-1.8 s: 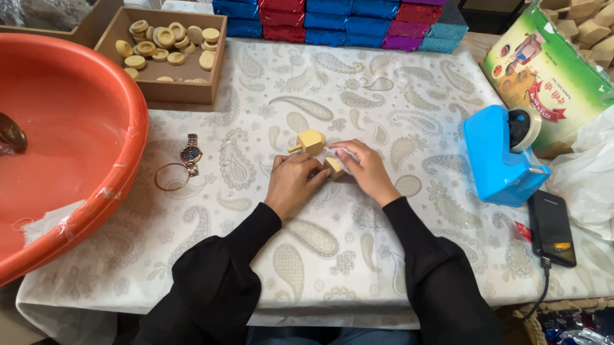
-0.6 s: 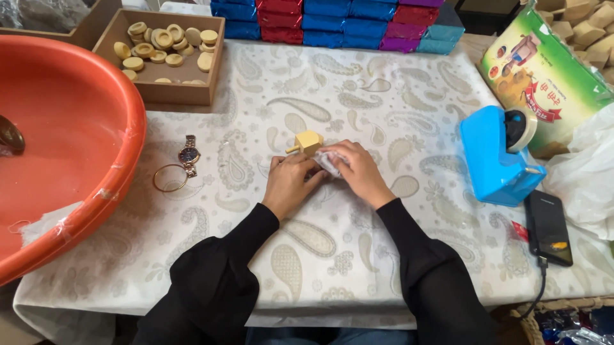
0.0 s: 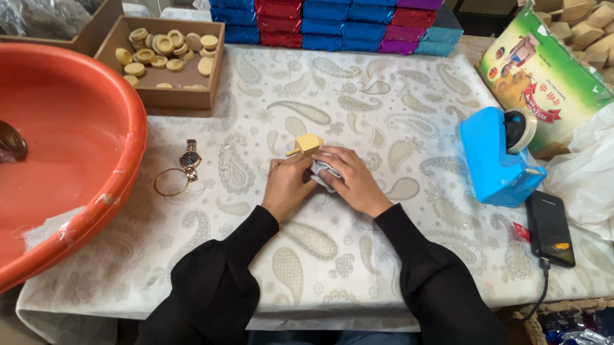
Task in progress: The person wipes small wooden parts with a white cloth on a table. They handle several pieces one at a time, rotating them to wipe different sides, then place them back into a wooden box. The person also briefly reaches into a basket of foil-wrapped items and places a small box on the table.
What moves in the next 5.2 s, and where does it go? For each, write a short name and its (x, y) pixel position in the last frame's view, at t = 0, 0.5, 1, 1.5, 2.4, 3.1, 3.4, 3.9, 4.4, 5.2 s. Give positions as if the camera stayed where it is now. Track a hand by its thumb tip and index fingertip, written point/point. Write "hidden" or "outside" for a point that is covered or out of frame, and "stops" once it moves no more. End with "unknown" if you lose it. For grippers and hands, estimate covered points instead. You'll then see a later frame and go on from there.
white cloth: (323, 173) (357, 149) (339, 150) (327, 166) (329, 159) (358, 146) (329, 163) (342, 149) stops
right hand: (327, 166)/(322, 152) (356, 141)/(349, 135) (335, 151)/(334, 149) (327, 163)/(325, 155) (328, 160)/(324, 154) (352, 145)/(347, 138) (336, 160)/(328, 146) (344, 146)/(336, 139) stops

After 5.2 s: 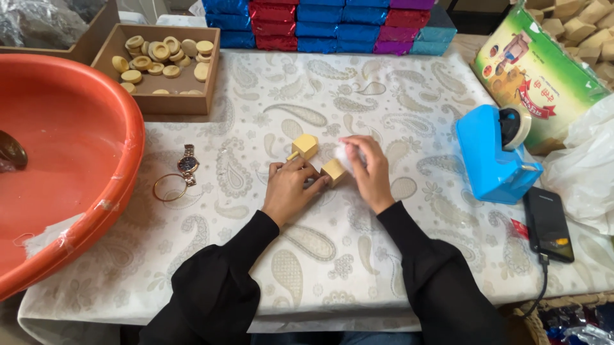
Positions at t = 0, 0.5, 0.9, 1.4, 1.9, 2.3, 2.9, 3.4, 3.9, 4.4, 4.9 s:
white cloth: (343, 153) (348, 154) (325, 168) (341, 152) (347, 152) (327, 166) (326, 168) (347, 148) (345, 156) (346, 159) (342, 160)
wooden spinning top: (333, 171) (333, 167) (332, 168) (332, 170) (334, 169) (332, 179) (334, 174) (334, 170) (338, 175) (298, 132) (305, 130)
left hand: (326, 181)/(315, 181) (324, 178)/(316, 176) (323, 182)/(316, 175) (326, 178)/(315, 180) (322, 175)/(315, 174) (324, 182)/(317, 176) (322, 178)/(316, 175) (321, 176)/(315, 174) (326, 182)/(316, 182) (294, 145)/(285, 150) (296, 146)/(290, 146)
right hand: (346, 149)/(340, 142) (348, 147)/(340, 144) (327, 162)/(322, 156) (346, 152)/(340, 143) (349, 146)/(343, 144) (329, 163)/(327, 160) (327, 166)/(324, 160) (348, 147)/(342, 141) (339, 153)/(333, 153) stops

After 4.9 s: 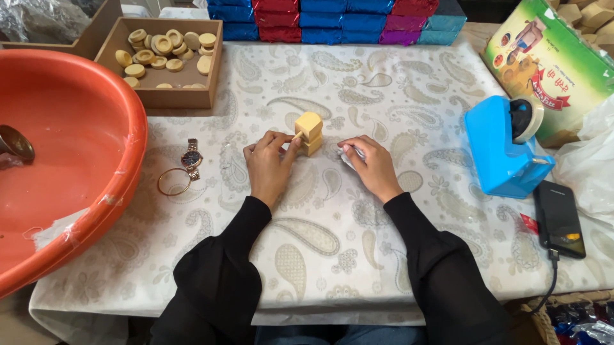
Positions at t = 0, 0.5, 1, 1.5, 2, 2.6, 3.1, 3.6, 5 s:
white cloth: (346, 155) (346, 156) (346, 157) (346, 156) (347, 156) (346, 156) (361, 143) (365, 137) (376, 138)
wooden spinning top: (308, 126) (308, 127) (310, 127) (310, 127) (310, 127) (312, 124) (340, 124) stops
wooden spinning top: (312, 144) (312, 144) (312, 144) (312, 144) (312, 144) (314, 141) (336, 142) (344, 141) (341, 138)
left hand: (299, 142)/(293, 141) (298, 142)/(294, 143) (299, 143)/(294, 145) (299, 144)/(294, 146) (299, 143)/(293, 146) (298, 154)/(292, 151) (312, 141)/(311, 134) (339, 147)/(318, 100) (330, 174)/(302, 136)
right hand: (346, 147)/(342, 147) (345, 148)/(340, 148) (344, 148)/(340, 149) (345, 148)/(341, 149) (344, 148)/(341, 149) (344, 147)/(341, 148) (360, 135)/(359, 134) (358, 135)/(362, 117) (368, 142)/(383, 128)

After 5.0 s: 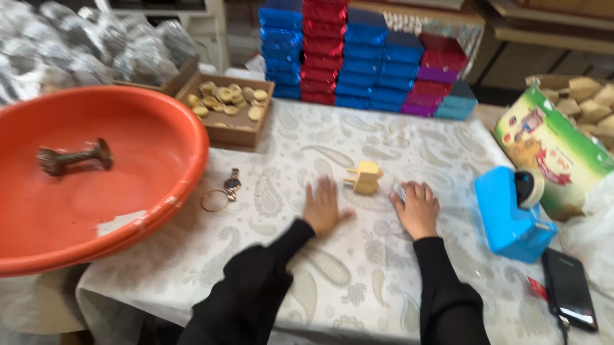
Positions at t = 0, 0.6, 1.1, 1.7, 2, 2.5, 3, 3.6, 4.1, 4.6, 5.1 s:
white cloth: (398, 192) (398, 193) (402, 184) (400, 183) (400, 184) (418, 191) (382, 203) (362, 213) (388, 204) (390, 220) (391, 218)
round wooden cap: hidden hidden hidden (241, 80) (285, 79) (324, 147) (362, 214) (351, 209) (376, 198) (382, 209) (382, 207)
round wooden cap: hidden hidden hidden hidden (298, 71) (328, 146) (359, 224) (351, 219) stops
left hand: (356, 220)/(333, 185) (292, 130)/(293, 122) (238, 99)/(241, 84) (249, 83)/(237, 76) (289, 80)/(279, 71) (387, 238)/(379, 226) (359, 202)/(359, 214) (336, 180)/(362, 206) (370, 206)/(354, 208) (384, 219)/(372, 199) (382, 220)/(377, 196)
right hand: (391, 195)/(405, 184) (400, 199)/(400, 190) (403, 189)/(402, 180) (399, 187)/(398, 178) (404, 188)/(402, 184) (409, 187)/(414, 185) (371, 209)/(384, 200) (353, 222)/(352, 203) (380, 198)/(375, 191) (390, 193)/(385, 200) (396, 189)/(384, 198)

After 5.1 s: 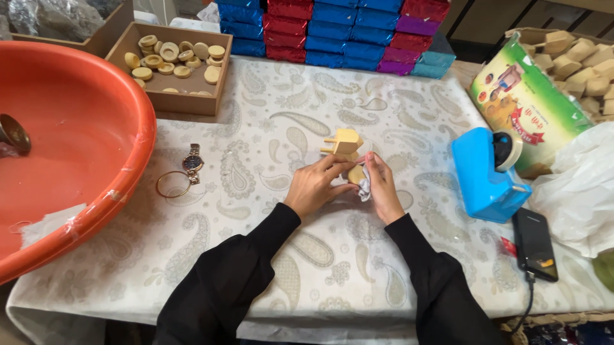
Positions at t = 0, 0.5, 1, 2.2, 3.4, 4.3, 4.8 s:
white cloth: (365, 185) (364, 168) (364, 166) (362, 167) (369, 162) (359, 172) (361, 174)
round wooden cap: (356, 174) (344, 158) (351, 157) (352, 159) (355, 159) (356, 158) (346, 157)
left hand: (357, 189)/(352, 163) (347, 170)/(336, 150) (341, 176)/(347, 148) (344, 173)/(345, 152) (342, 170)/(343, 160) (346, 174)/(348, 152) (341, 170)/(339, 155)
right hand: (370, 155)/(357, 164) (356, 164)/(357, 151) (348, 167)/(350, 147) (350, 168)/(351, 146) (360, 157)/(359, 142) (353, 163)/(352, 143) (356, 159)/(353, 150)

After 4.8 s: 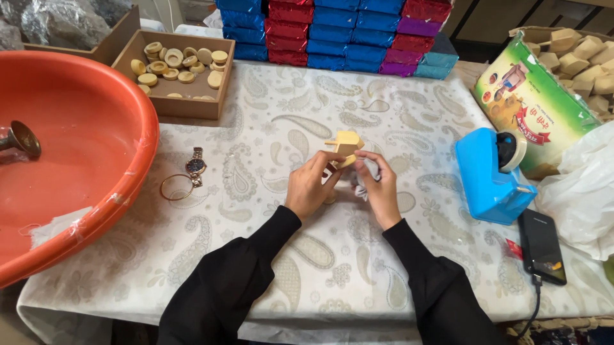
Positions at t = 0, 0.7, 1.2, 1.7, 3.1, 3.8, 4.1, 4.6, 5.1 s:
left hand: (344, 175)/(341, 159) (345, 172)/(341, 158) (347, 174)/(349, 157) (347, 173)/(342, 160) (349, 176)/(345, 160) (350, 177)/(346, 150) (349, 175)/(344, 146) (348, 179)/(347, 152) (348, 173)/(338, 158)

